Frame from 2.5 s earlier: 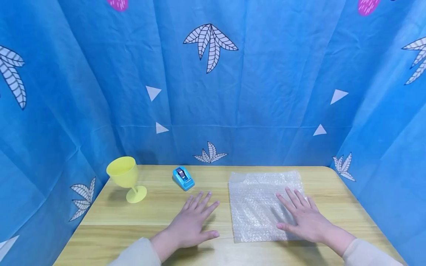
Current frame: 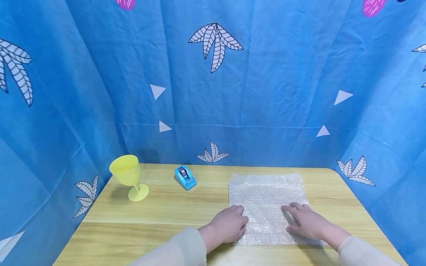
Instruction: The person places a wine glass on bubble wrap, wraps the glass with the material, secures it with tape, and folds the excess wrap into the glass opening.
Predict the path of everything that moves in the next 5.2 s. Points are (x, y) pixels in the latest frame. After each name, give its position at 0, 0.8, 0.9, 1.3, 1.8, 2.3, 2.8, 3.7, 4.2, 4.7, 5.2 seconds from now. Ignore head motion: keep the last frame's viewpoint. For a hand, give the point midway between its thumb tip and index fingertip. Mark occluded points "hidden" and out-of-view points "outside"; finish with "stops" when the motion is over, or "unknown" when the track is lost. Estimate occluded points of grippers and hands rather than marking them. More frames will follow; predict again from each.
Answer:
clear bubble wrap sheet: (268, 208) (261, 214) (260, 215) (255, 214) (247, 213) (244, 212) (240, 211) stops
left hand: (242, 230) (241, 230) (240, 231) (233, 231) (224, 229) (220, 226) (215, 225) (211, 223) (209, 225) stops
right hand: (282, 220) (274, 226) (273, 225) (269, 226) (262, 226) (258, 225) (254, 225) (253, 222) (255, 221) (257, 222) (258, 225)

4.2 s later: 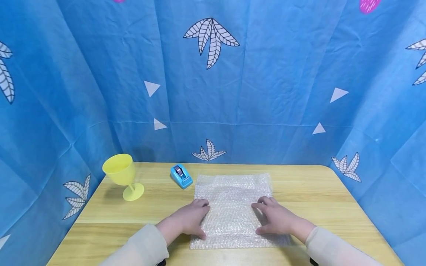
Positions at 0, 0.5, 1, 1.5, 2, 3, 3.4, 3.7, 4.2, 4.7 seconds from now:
left hand: (206, 223) (206, 223) (205, 224) (201, 225) (192, 200) (148, 165) (138, 165) (135, 165) (123, 164) (113, 165)

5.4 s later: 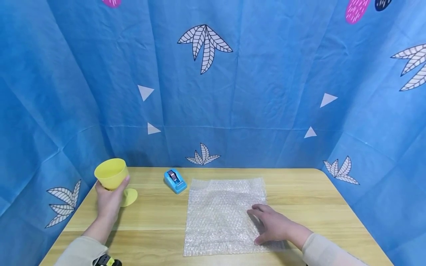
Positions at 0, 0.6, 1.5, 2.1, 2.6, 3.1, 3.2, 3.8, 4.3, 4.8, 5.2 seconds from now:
yellow plastic wine glass: (115, 180) (119, 182) (128, 186) (130, 188) (135, 188) (145, 188) (146, 188) (160, 190) (173, 193) (184, 195) (187, 196)
left hand: (110, 177) (124, 185) (132, 194) (135, 196) (142, 197) (150, 198) (152, 198) (164, 200) (177, 203) (187, 207) (190, 209)

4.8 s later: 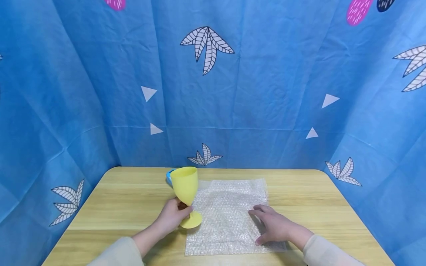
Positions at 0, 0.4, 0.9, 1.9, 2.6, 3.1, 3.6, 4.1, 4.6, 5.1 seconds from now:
yellow plastic wine glass: (186, 194) (189, 196) (195, 199) (198, 204) (200, 207) (201, 208) stops
left hand: (189, 207) (192, 208) (195, 215) (198, 220) (200, 224) (200, 226) stops

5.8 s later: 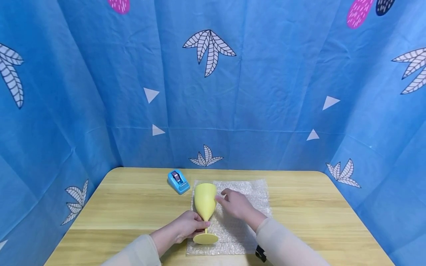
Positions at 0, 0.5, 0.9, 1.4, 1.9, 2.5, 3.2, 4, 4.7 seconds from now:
left hand: (205, 227) (205, 227) (206, 226) (204, 226) (193, 205) (190, 199) (193, 200) (195, 195) (196, 195)
right hand: (217, 196) (213, 192) (210, 190) (209, 191) (210, 191) (208, 196) (215, 195) stops

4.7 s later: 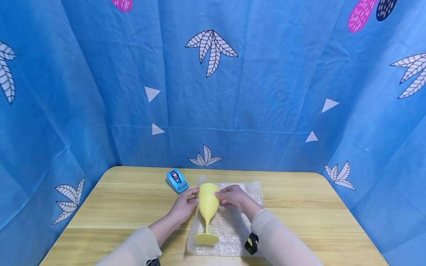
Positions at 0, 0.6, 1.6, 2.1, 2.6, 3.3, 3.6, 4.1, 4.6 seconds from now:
left hand: (195, 195) (197, 194) (202, 193) (206, 193) (205, 192) (206, 191) (206, 191) (208, 192) (210, 193)

